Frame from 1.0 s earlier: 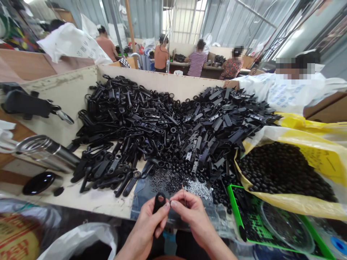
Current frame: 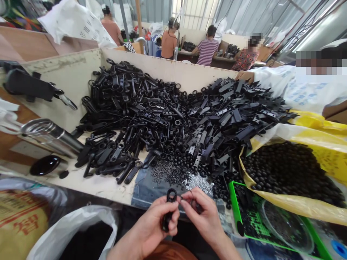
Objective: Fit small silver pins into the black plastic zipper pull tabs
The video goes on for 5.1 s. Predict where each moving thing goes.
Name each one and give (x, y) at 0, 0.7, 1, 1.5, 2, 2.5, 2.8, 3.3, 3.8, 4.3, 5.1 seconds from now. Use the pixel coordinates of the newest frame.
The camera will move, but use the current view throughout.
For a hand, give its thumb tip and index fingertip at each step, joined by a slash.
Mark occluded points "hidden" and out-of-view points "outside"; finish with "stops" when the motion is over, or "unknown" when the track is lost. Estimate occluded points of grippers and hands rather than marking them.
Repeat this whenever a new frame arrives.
black ring-ended pull tab: (169, 208) (169, 205) (169, 204) (166, 200) (167, 200) (166, 203) (166, 202) (157, 187) (170, 187) (163, 181) (162, 185)
thin metal pick tool: (194, 205) hidden hidden hidden (172, 205) (171, 206) (170, 205) (207, 152) hidden hidden hidden
flat black plastic cover: hidden hidden hidden hidden hidden hidden hidden hidden hidden (177, 184) (165, 187)
left hand: (179, 206)/(175, 205) (174, 215)/(179, 202) (174, 209)/(177, 204) (171, 199)/(174, 202) (172, 199)/(173, 203) (173, 199)/(171, 204) (174, 200)/(171, 203) (164, 187)/(161, 184) (175, 173)/(174, 175) (179, 182)/(166, 172) (169, 184)/(169, 178)
right hand: (183, 201)/(182, 202) (177, 203)/(173, 203) (177, 205)/(169, 207) (184, 208)/(172, 201) (184, 216)/(172, 210) (185, 215)/(175, 201) (179, 219)/(172, 204) (206, 158)/(204, 158) (199, 165)/(195, 164) (183, 198)/(182, 184) (171, 200)/(166, 192)

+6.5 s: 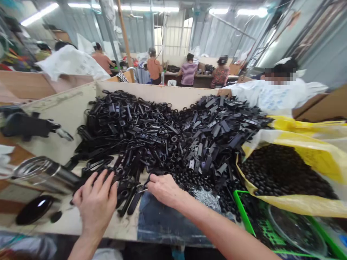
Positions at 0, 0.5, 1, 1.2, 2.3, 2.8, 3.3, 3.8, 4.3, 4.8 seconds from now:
black ring-ended pull tab: (150, 178) (165, 191) (160, 221) (163, 221) (181, 236) (177, 230) (182, 242) (181, 238) (174, 234) (153, 223)
thin metal pick tool: hidden hidden (178, 165) (181, 176) hidden hidden hidden hidden hidden (193, 224)
left hand: (115, 181)/(114, 170) (169, 193)/(167, 184) (164, 206)/(166, 201) (163, 203)/(167, 200) (190, 232)/(188, 218) (186, 242)/(189, 224) unknown
right hand: (151, 187)/(153, 189) (172, 187)/(169, 187) (182, 167)/(183, 170) (181, 176)/(182, 179) (193, 226)/(188, 211) (186, 230)/(180, 220) (191, 243)/(180, 234) (186, 234)/(182, 228) (180, 224)/(173, 221) (183, 224)/(178, 220)

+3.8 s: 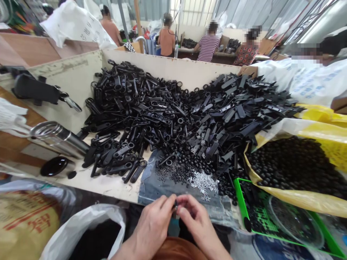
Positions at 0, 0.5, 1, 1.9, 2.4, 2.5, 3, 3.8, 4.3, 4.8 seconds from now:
black ring-ended pull tab: (175, 208) (169, 204) (150, 193) (148, 187) (155, 194) (155, 195) (160, 197) (170, 203) (171, 199) (171, 196)
thin metal pick tool: hidden hidden (187, 199) (184, 197) (181, 196) (182, 197) (186, 200) (196, 197) hidden hidden
left hand: (171, 207)/(179, 198) (175, 213)/(175, 204) (159, 194)/(158, 188) (159, 185)/(158, 191) (169, 193)/(165, 199) (169, 194)/(166, 200) (172, 196)/(170, 202) (179, 197)/(177, 198) (178, 208)/(179, 192) (176, 198)/(177, 201)
right hand: (180, 205)/(177, 200) (175, 197)/(169, 194) (178, 198)/(174, 194) (176, 182)/(173, 187) (169, 195)/(168, 199) (169, 196)/(169, 200) (171, 198)/(171, 202) (184, 194)/(183, 195) (179, 196)/(176, 197) (179, 200)/(172, 201)

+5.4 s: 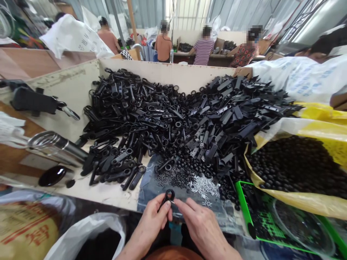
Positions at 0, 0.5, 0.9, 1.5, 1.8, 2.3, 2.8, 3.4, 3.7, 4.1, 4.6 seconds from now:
black ring-ended pull tab: (168, 199) (166, 198) (167, 197) (154, 189) (167, 191) (170, 190) (168, 191) (141, 179) (114, 165) hidden hidden
black ring-ended pull tab: (165, 163) (165, 163) (165, 163) (165, 163) (165, 163) (165, 163) (165, 163) (165, 163) (161, 165) (161, 193) (143, 192)
flat black plastic cover: hidden hidden hidden hidden (218, 139) (175, 192) (170, 194) (141, 182) (112, 166) hidden hidden
left hand: (173, 198)/(173, 201) (172, 195)/(171, 198) (173, 195)/(171, 198) (164, 191)/(157, 186) (177, 184)/(173, 182) (171, 189)/(173, 180) (169, 191)/(167, 181) (143, 183)/(145, 177) (117, 167)/(119, 161) (151, 177)/(158, 176) (149, 189)/(149, 184)
right hand: (185, 210)/(173, 202) (182, 206)/(172, 198) (180, 207)/(173, 198) (221, 176)/(213, 174) (221, 147)/(215, 148) (178, 204)/(177, 201) (173, 202)/(171, 205) (178, 178)/(175, 177) (173, 160)/(168, 162) (172, 186)/(167, 187) (149, 174)/(149, 168)

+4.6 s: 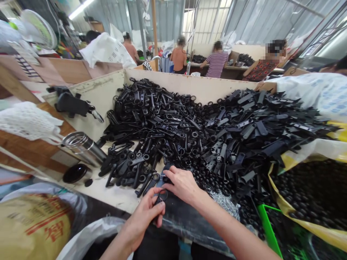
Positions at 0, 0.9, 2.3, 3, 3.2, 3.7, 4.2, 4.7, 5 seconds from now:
black ring-ended pull tab: (159, 201) (191, 234) (189, 238) (186, 231) (186, 229) (183, 233) (180, 246) (174, 199) (175, 198)
left hand: (167, 199)/(165, 192) (198, 213)/(202, 215) (190, 230)/(196, 222) (183, 235)/(197, 221) (191, 241)/(192, 226) (192, 238)/(178, 220) (189, 241)/(192, 236) (172, 200)/(172, 198) (172, 201)/(175, 199)
right hand: (164, 182)/(164, 175) (203, 209)/(191, 210) (206, 228)/(195, 226) (200, 227)/(191, 215) (196, 221)/(188, 213) (188, 228)/(182, 215) (190, 232)/(180, 220) (204, 203)/(199, 202) (195, 196)/(192, 200)

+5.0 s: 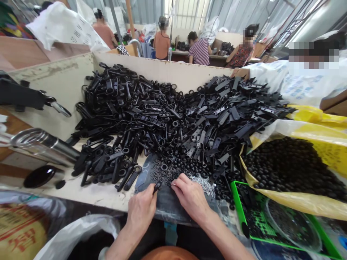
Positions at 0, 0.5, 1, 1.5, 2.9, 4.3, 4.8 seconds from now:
black ring-ended pull tab: (157, 188) (148, 190) (153, 190) (149, 193) (157, 196) (166, 203) (163, 200)
left hand: (154, 191)/(157, 189) (159, 186)/(156, 192) (157, 191)/(156, 195) (162, 189)/(159, 193) (168, 195)/(165, 200) (171, 219)/(175, 208) (169, 202)/(167, 204)
right hand: (175, 184)/(173, 188) (171, 185)/(170, 191) (169, 186)/(167, 192) (170, 188)/(168, 193) (172, 199)/(169, 199) (172, 203)/(169, 211) (172, 207)/(162, 205)

